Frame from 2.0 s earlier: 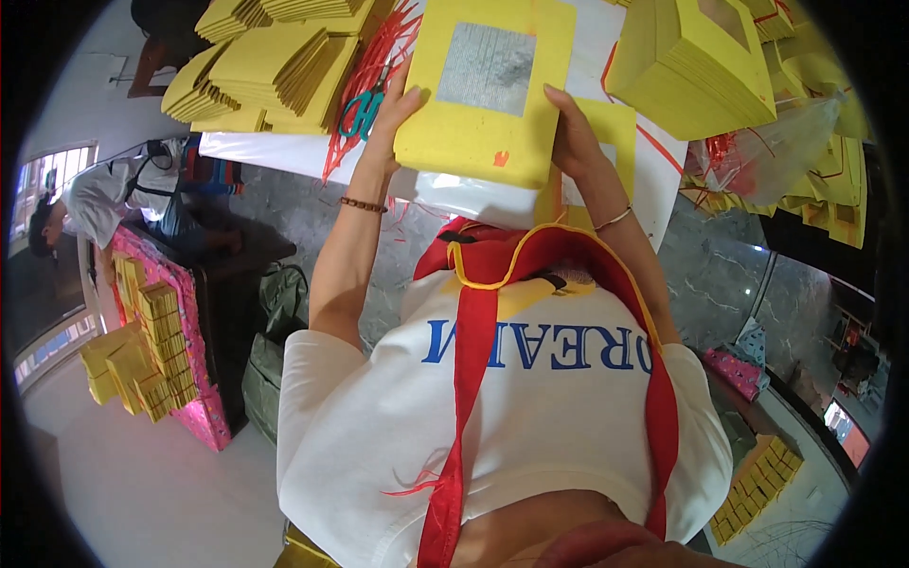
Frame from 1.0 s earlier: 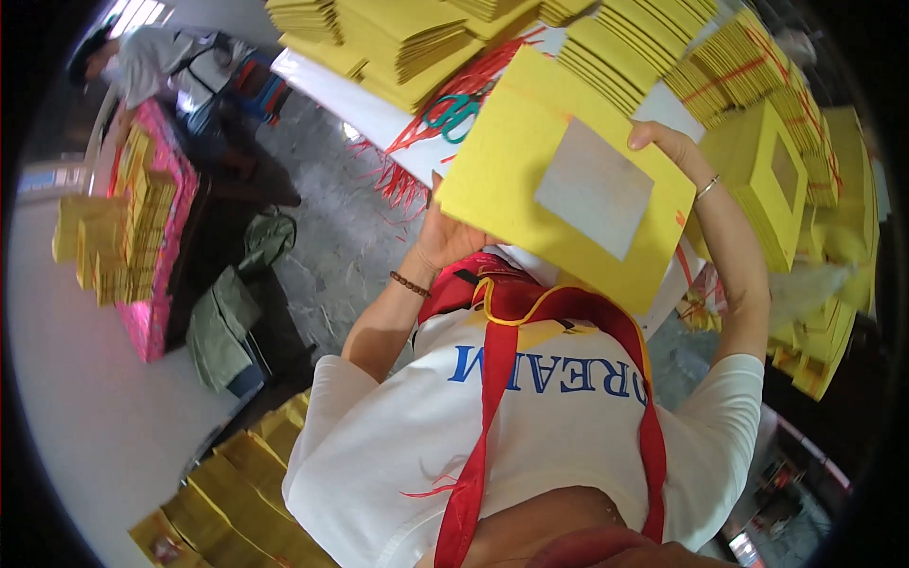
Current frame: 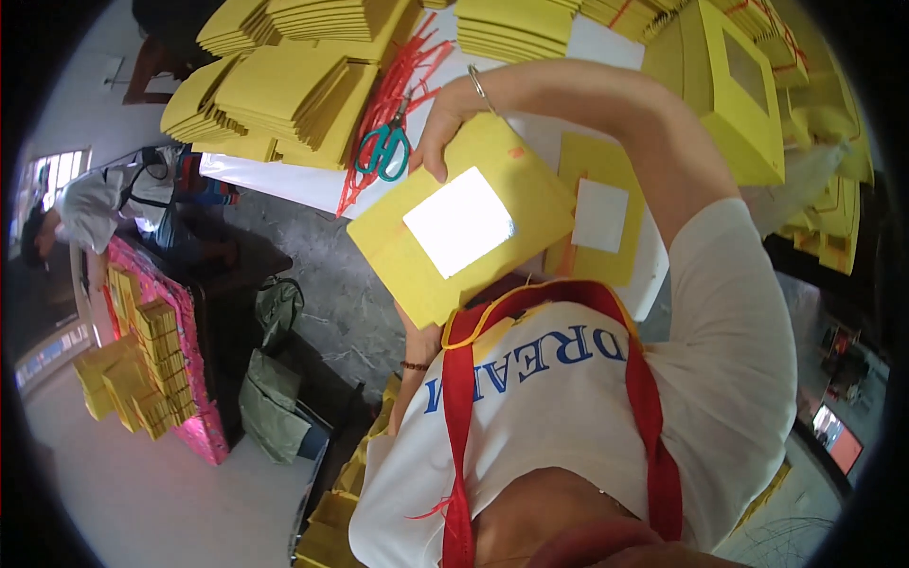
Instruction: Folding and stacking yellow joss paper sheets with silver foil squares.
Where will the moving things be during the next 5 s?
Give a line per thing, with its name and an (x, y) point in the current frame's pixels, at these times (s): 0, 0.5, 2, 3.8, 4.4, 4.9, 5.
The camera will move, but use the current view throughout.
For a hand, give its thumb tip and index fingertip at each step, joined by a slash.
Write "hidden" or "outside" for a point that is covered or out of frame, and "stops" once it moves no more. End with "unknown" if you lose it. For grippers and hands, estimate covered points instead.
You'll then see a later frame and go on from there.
stack of yellow joss paper with silver foil: (459, 222) (453, 216) (540, 150) (537, 157) (531, 152) stops
yellow foil sheet with red stamp: hidden hidden hidden (540, 150) (563, 102) (632, 242) (633, 248)
left hand: (388, 272)/(415, 247) (315, 256)/(338, 226) (443, 152)/(463, 164) (471, 216)/(483, 191) (478, 130)/(487, 111) (574, 300)/(582, 291) (578, 302)/(585, 292)
right hand: (441, 182)/(418, 191) (572, 45)/(540, 37) (601, 181)/(570, 168) (601, 184)/(608, 164) (651, 173)/(609, 155) (681, 236)/(663, 219) (665, 245)/(658, 231)

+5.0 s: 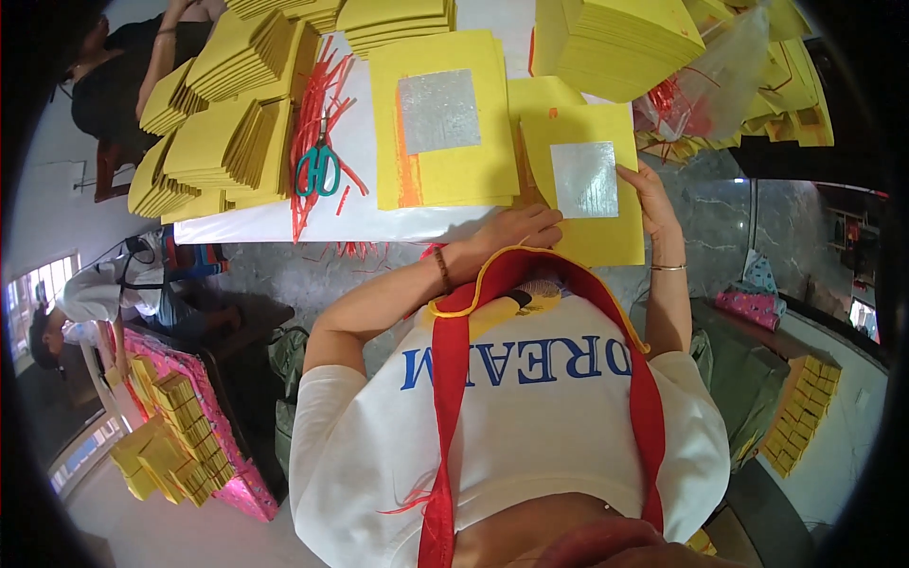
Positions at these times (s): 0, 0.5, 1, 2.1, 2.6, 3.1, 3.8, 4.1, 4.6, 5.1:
yellow foil sheet with red stamp: (584, 180) (558, 162) (601, 192) (591, 183) (587, 169) (598, 175) stops
left hand: (543, 252)/(547, 240) (533, 236)/(540, 222) (568, 250)/(578, 243) (546, 240)/(562, 225) (551, 221)/(550, 181) (556, 221)/(559, 191) (549, 236)/(560, 206) (517, 247)/(542, 229) (372, 71)/(382, 59) (362, 101)/(392, 91)
right hand: (618, 167)/(607, 156) (573, 144)/(578, 122) (624, 185)/(629, 164) (621, 184)/(627, 161) (616, 173)/(628, 148) (622, 189)/(635, 163) (628, 176)/(646, 162) (566, 123)/(559, 105) (524, 101)/(513, 85) (537, 105)/(518, 93)

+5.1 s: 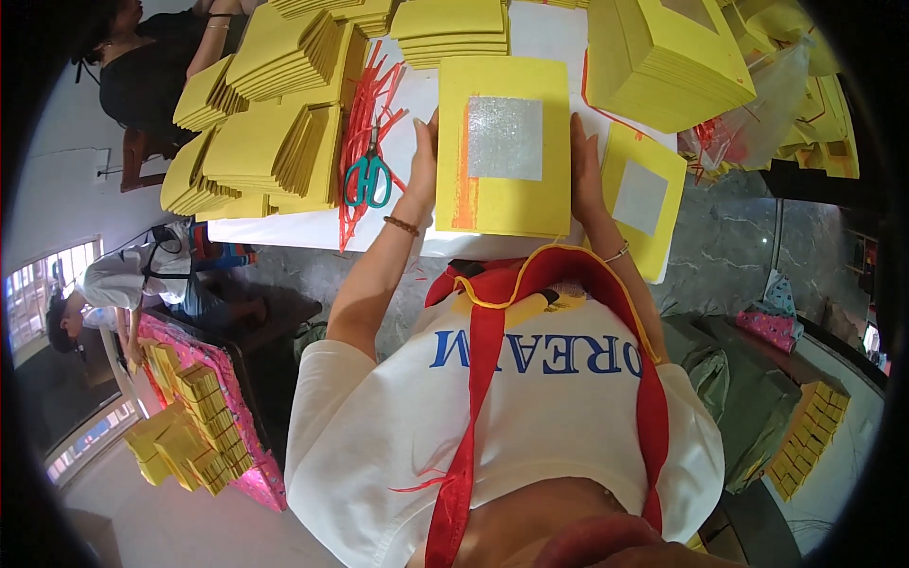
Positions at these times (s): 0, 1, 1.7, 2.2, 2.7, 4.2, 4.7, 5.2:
stack of yellow joss paper with silver foil: (503, 145) (525, 151) (524, 150) (523, 166) (521, 165) (523, 145) (521, 151) (524, 155)
left hand: (417, 114)/(445, 103) (517, 232)/(509, 169) (503, 224)/(521, 191) (497, 179)/(501, 138) (484, 175)/(498, 157) (422, 79)/(441, 64) (415, 58)/(467, 61) (412, 54)/(479, 63)
right hand: (591, 132)/(570, 115) (602, 181)/(598, 140) (562, 224)/(568, 178) (581, 178)/(584, 154) (565, 222)/(596, 165) (602, 95)/(577, 82) (581, 53)/(545, 64) (579, 59)/(549, 67)

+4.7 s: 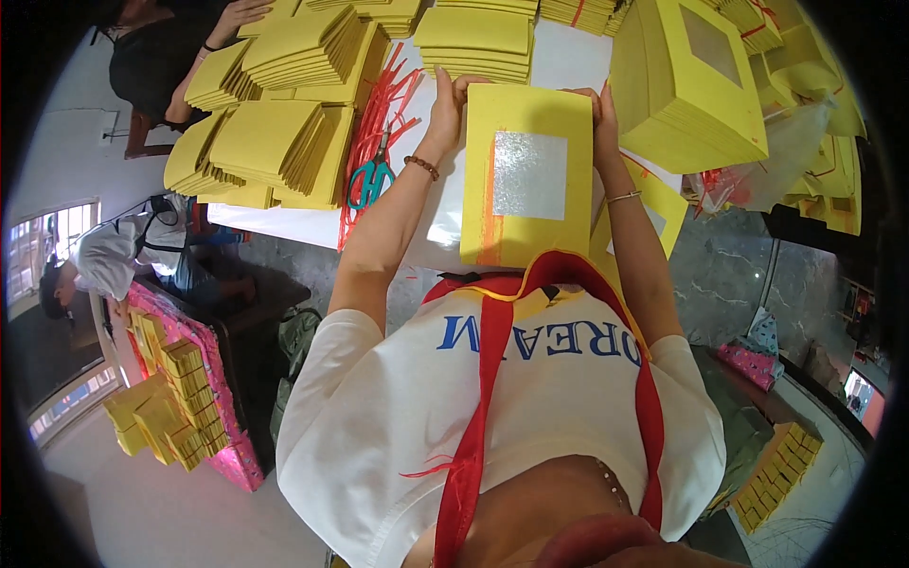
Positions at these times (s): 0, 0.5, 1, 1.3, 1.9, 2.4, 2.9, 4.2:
stack of yellow joss paper with silver foil: (528, 175) (531, 180) (531, 182) (528, 184) (531, 177) (534, 175) (530, 184) (523, 247)
left hand: (437, 69)/(488, 77) (435, 64)/(500, 82) (440, 84)/(477, 75) (450, 138)/(469, 124) (463, 133)/(484, 114) (435, 148)/(453, 124) (437, 212)/(454, 171) (470, 225)/(472, 218)
right hand: (603, 85)/(564, 91) (600, 91)/(568, 95) (611, 106)/(577, 91) (603, 173)/(579, 155) (592, 176)/(579, 157) (628, 192)/(616, 159) (618, 225)/(606, 180) (570, 240)/(570, 218)

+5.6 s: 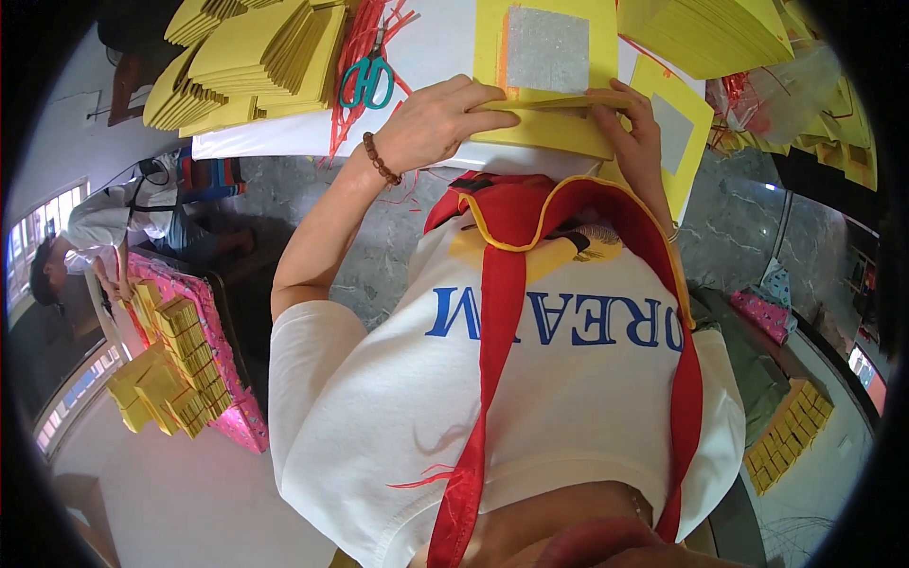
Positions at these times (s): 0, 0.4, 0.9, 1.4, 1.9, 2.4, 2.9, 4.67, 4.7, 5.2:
left hand: (483, 125)/(514, 110) (485, 146)/(509, 112) (480, 112)/(490, 103) (485, 147)/(512, 112) (485, 128)/(491, 115) (478, 107)/(477, 103) (474, 111)/(475, 107) (496, 114)/(492, 92) (499, 115)/(495, 91) (466, 101)/(507, 58)
right hand: (594, 113)/(594, 94) (597, 111)/(598, 93) (595, 129)/(594, 99) (601, 109)/(599, 92) (600, 108)/(602, 89) (639, 126)/(608, 91) (634, 120)/(604, 91) (603, 110)/(600, 90) (604, 110)/(599, 90) (594, 121)/(591, 103)

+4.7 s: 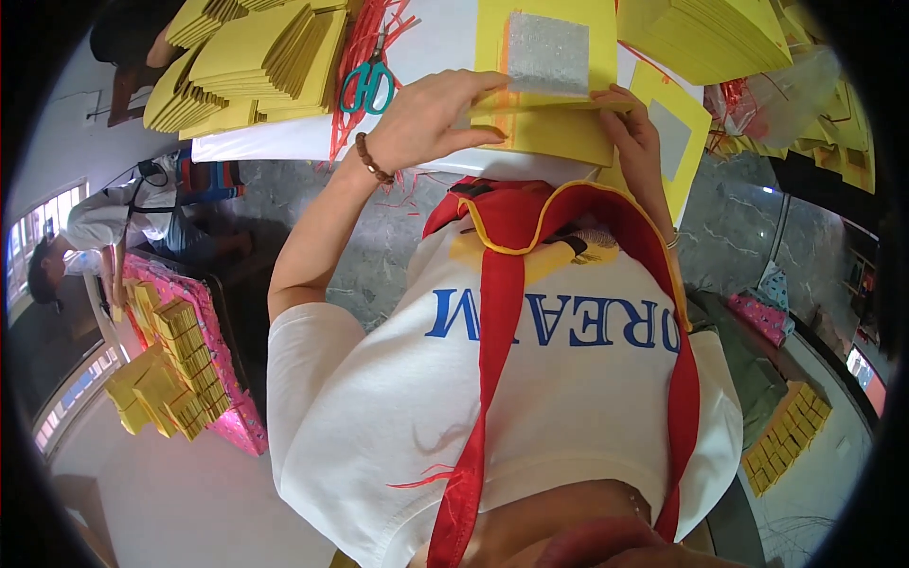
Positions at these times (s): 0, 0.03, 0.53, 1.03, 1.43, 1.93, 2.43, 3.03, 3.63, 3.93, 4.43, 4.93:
thin bunch of yellow joss paper sheets: (548, 60) (548, 59) (548, 60) (549, 63) (549, 58) (550, 53) (547, 53) (550, 46) (546, 50) (549, 52) (546, 49) outside
left hand: (495, 120)/(492, 98) (498, 122)/(494, 97) (466, 107)/(507, 64) (479, 88)/(512, 68) (485, 115)/(501, 103) (491, 69)/(482, 84) (490, 69)/(484, 73) (569, 111)/(584, 56) (557, 121)/(575, 79) (536, 73)/(547, 45) (559, 122)/(568, 80) (529, 31)/(560, 1)
right hand: (602, 116)/(598, 96) (602, 116)/(598, 96) (592, 127)/(590, 108) (594, 119)/(598, 100) (587, 155)/(588, 128) (595, 99)/(605, 74) (591, 94)/(599, 70) (588, 93)/(597, 72) (550, 163)/(555, 120) (548, 168)/(554, 122) (580, 142)/(586, 101) (627, 138)/(646, 92)

